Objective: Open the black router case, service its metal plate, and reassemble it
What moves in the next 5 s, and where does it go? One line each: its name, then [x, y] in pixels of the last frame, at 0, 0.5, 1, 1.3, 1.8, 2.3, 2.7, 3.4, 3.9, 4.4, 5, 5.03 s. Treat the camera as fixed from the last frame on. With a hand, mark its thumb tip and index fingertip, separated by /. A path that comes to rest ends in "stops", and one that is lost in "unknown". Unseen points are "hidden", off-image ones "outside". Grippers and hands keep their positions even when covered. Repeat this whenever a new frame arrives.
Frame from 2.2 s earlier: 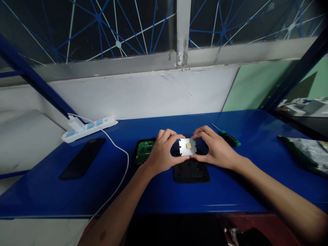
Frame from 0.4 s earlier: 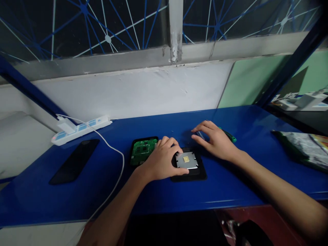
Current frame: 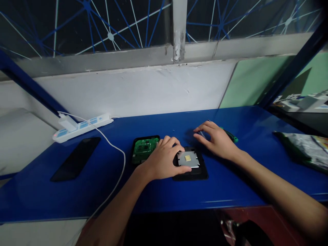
screwdriver with clear and red handle: [202, 134] [202, 134] [202, 132] [202, 130] [201, 128] [198, 127] [193, 131] [193, 131] [198, 130] [205, 134] stops
left hand: [190, 171]/[185, 155] [188, 170]/[184, 156] [189, 169]/[184, 155] [189, 169]/[185, 156] [169, 139]/[174, 140] [165, 139]/[171, 140] [167, 140]/[172, 140] [168, 140]/[173, 141] [175, 145]/[179, 145] [193, 164]/[188, 155] [199, 173]/[196, 152] [198, 173]/[196, 152]
right hand: [196, 135]/[195, 134] [197, 134]/[196, 128] [197, 136]/[196, 131] [197, 136]/[197, 132] [201, 131]/[202, 125] [206, 121]/[210, 118] [201, 126]/[205, 122] [199, 127]/[204, 123] [205, 121]/[210, 119] [211, 118]/[213, 118] stops

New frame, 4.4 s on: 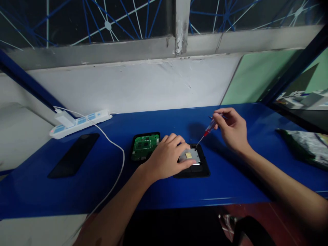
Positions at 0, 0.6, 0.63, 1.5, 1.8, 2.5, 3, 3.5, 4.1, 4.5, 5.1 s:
screwdriver with clear and red handle: [208, 131] [208, 131] [208, 132] [208, 132] [207, 133] [207, 133] [201, 132] stops
left hand: [194, 161]/[189, 152] [200, 170]/[197, 149] [200, 170]/[197, 149] [197, 167]/[197, 152] [197, 167]/[196, 153] [198, 167]/[195, 152] [199, 170]/[192, 148] [197, 185]/[192, 148] [193, 184]/[190, 150] stops
right hand: [213, 114]/[216, 114] [212, 115]/[214, 115] [212, 115]/[214, 115] [211, 116]/[214, 115] [210, 117]/[213, 116] [209, 122]/[209, 114] [206, 132]/[203, 115] [204, 132]/[203, 115] [205, 130]/[203, 115] [212, 128]/[205, 112] [210, 130]/[204, 112]

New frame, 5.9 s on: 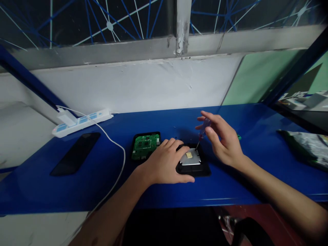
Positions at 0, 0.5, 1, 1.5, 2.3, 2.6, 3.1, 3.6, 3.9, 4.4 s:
right hand: [207, 131]/[202, 113] [203, 132]/[202, 119] [203, 132]/[201, 119] [210, 129]/[203, 111] [207, 131]/[202, 115] [203, 133]/[199, 118] [207, 131]/[206, 111] [208, 131]/[204, 112] [200, 135]/[202, 121] [204, 131]/[203, 119]

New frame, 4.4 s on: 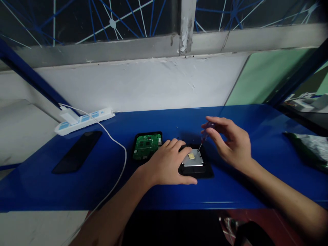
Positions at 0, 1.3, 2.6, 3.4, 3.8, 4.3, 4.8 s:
silver metal plate with yellow pad: [193, 158] [193, 158] [191, 152] stops
screwdriver with clear and red handle: [206, 134] [199, 131] [210, 138] [209, 138] [206, 137] stops
left hand: [197, 184]/[193, 151] [197, 184]/[192, 151] [196, 174]/[196, 158] [196, 174]/[198, 162] [196, 174]/[197, 162] [194, 172]/[196, 159] [193, 173]/[192, 146]
right hand: [208, 132]/[207, 119] [201, 132]/[207, 123] [212, 125]/[216, 118] [211, 128]/[214, 119] [211, 133]/[209, 118] [208, 136]/[208, 122] [208, 136]/[207, 121]

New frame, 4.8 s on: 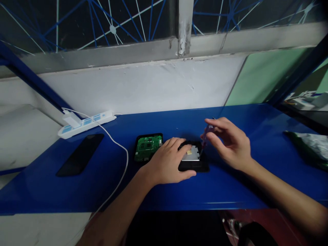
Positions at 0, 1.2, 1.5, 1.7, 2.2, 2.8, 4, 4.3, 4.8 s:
right hand: [208, 137]/[206, 122] [211, 135]/[203, 123] [210, 136]/[203, 126] [210, 137]/[203, 125] [210, 136]/[209, 117] [215, 134]/[207, 117] [207, 139]/[205, 128] [211, 136]/[206, 119] [218, 135]/[205, 122]

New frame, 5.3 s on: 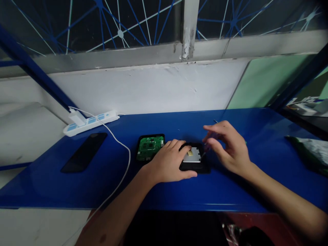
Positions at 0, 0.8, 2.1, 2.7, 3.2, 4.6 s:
screwdriver with clear and red handle: [208, 146] [207, 142] [209, 144] [207, 140] [199, 133] [198, 141]
left hand: [197, 176]/[193, 149] [198, 176]/[193, 149] [197, 176]/[192, 150] [198, 176]/[192, 148] [173, 146]/[171, 137] [183, 162]/[179, 155]
right hand: [209, 141]/[205, 127] [216, 138]/[206, 122] [205, 143]/[207, 130] [205, 145]/[201, 129] [203, 134]/[209, 126] [205, 135]/[210, 126]

